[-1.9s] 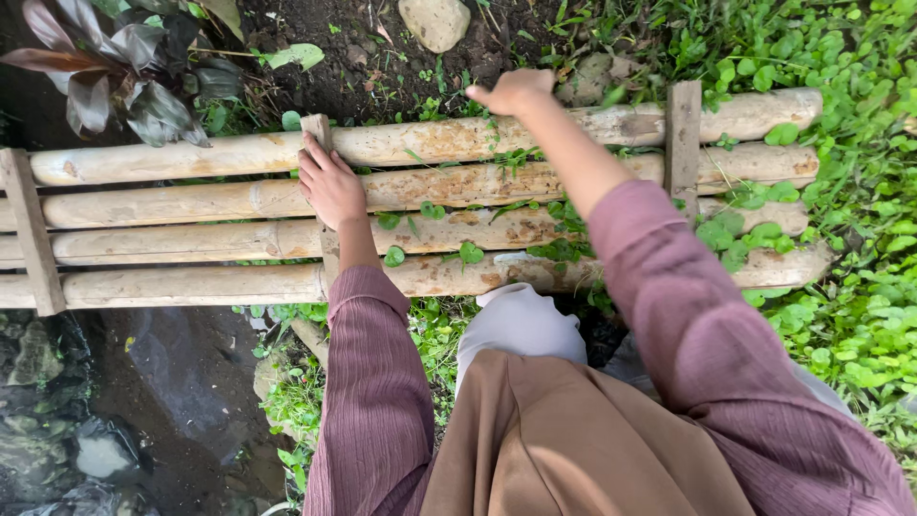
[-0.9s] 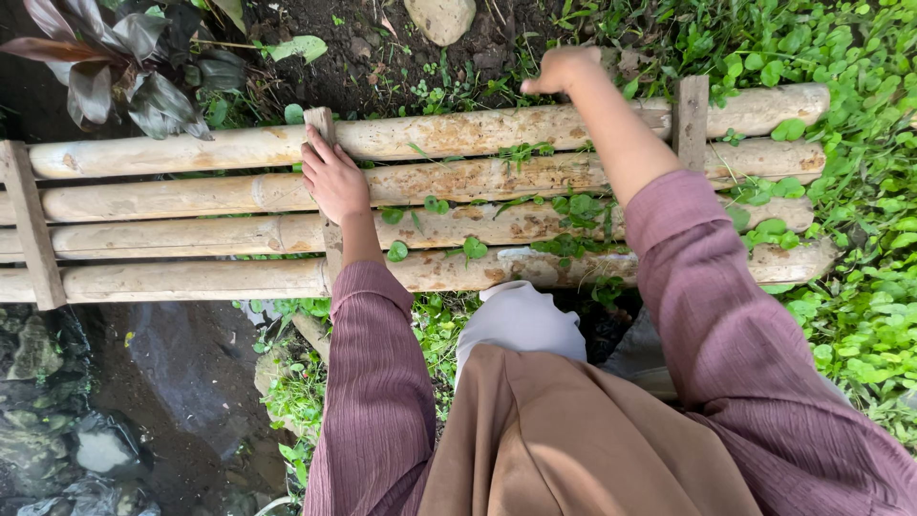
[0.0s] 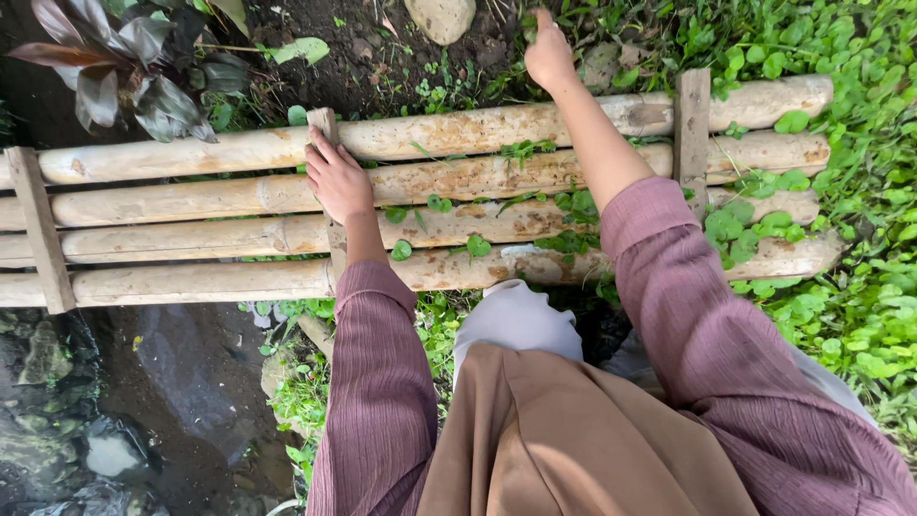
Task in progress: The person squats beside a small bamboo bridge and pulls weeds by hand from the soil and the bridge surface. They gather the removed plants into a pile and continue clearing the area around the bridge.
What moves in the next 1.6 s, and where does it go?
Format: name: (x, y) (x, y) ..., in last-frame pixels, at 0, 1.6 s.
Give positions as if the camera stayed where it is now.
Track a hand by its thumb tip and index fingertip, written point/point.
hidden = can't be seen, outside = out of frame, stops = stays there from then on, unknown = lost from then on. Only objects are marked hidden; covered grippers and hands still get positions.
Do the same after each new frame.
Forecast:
right hand: (514, 21)/outside outside

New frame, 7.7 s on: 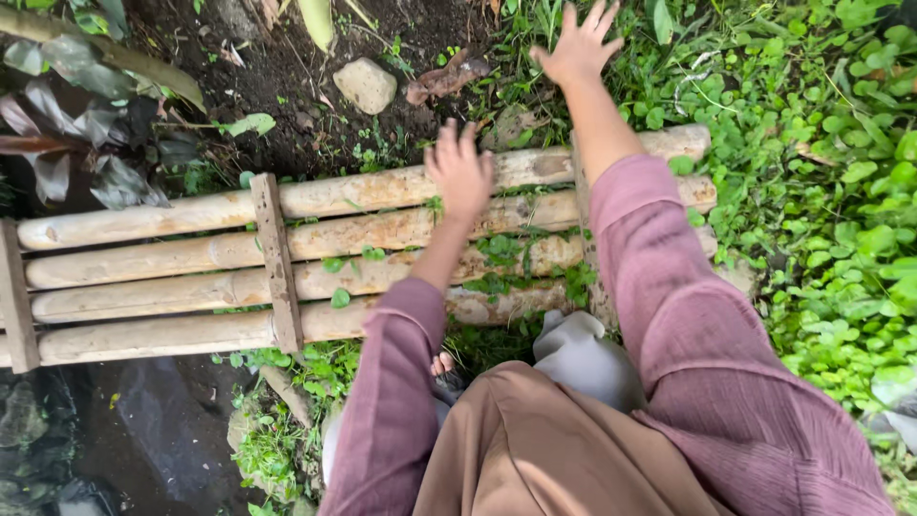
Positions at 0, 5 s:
left hand: (498, 135)/(469, 97) (533, 156)/(516, 129)
right hand: (530, 49)/outside (586, 27)/(589, 9)

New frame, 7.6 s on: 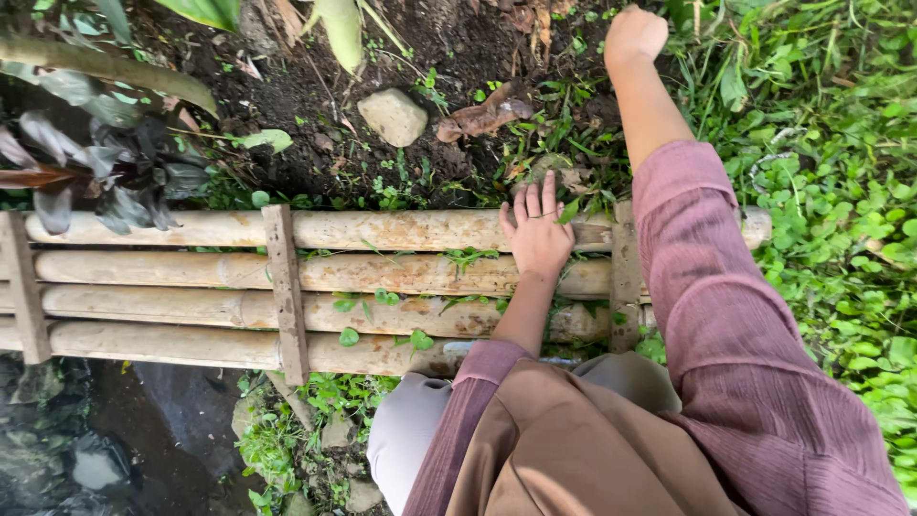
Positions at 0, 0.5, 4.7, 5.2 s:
left hand: (565, 214)/(549, 167) (565, 206)/(553, 161) (439, 203)/(432, 184) (432, 198)/(425, 180)
right hand: (624, 5)/(634, 5) (622, 26)/(632, 12) unknown

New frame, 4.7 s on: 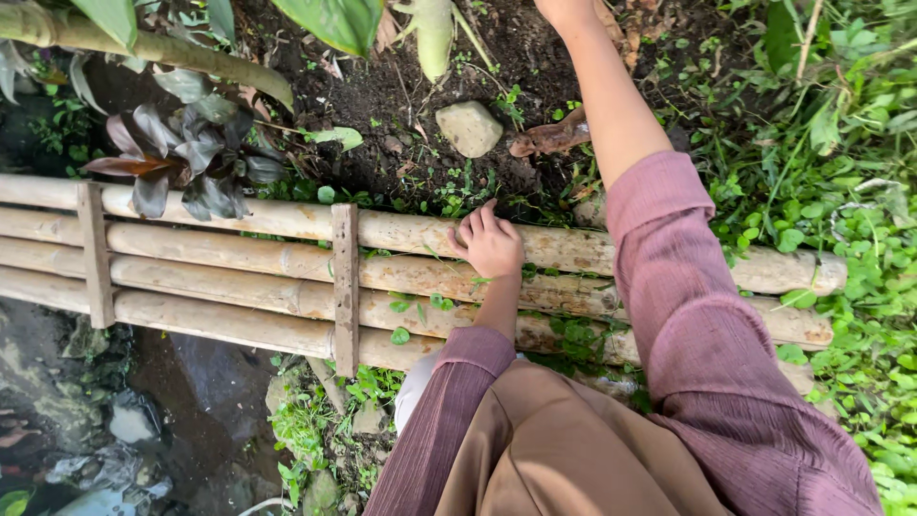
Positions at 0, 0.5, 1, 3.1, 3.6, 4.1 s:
left hand: (496, 211)/(490, 192) (489, 206)/(484, 187) (484, 200)/(479, 180) stops

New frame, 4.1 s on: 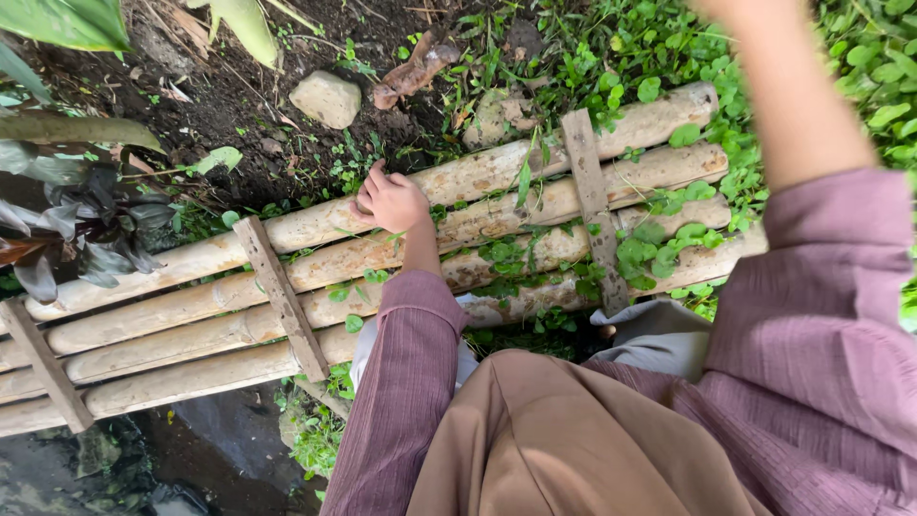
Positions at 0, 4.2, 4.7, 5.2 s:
left hand: (382, 163)/(372, 146) (424, 310)/(386, 286) (429, 316)/(398, 286) (430, 316)/(399, 288)

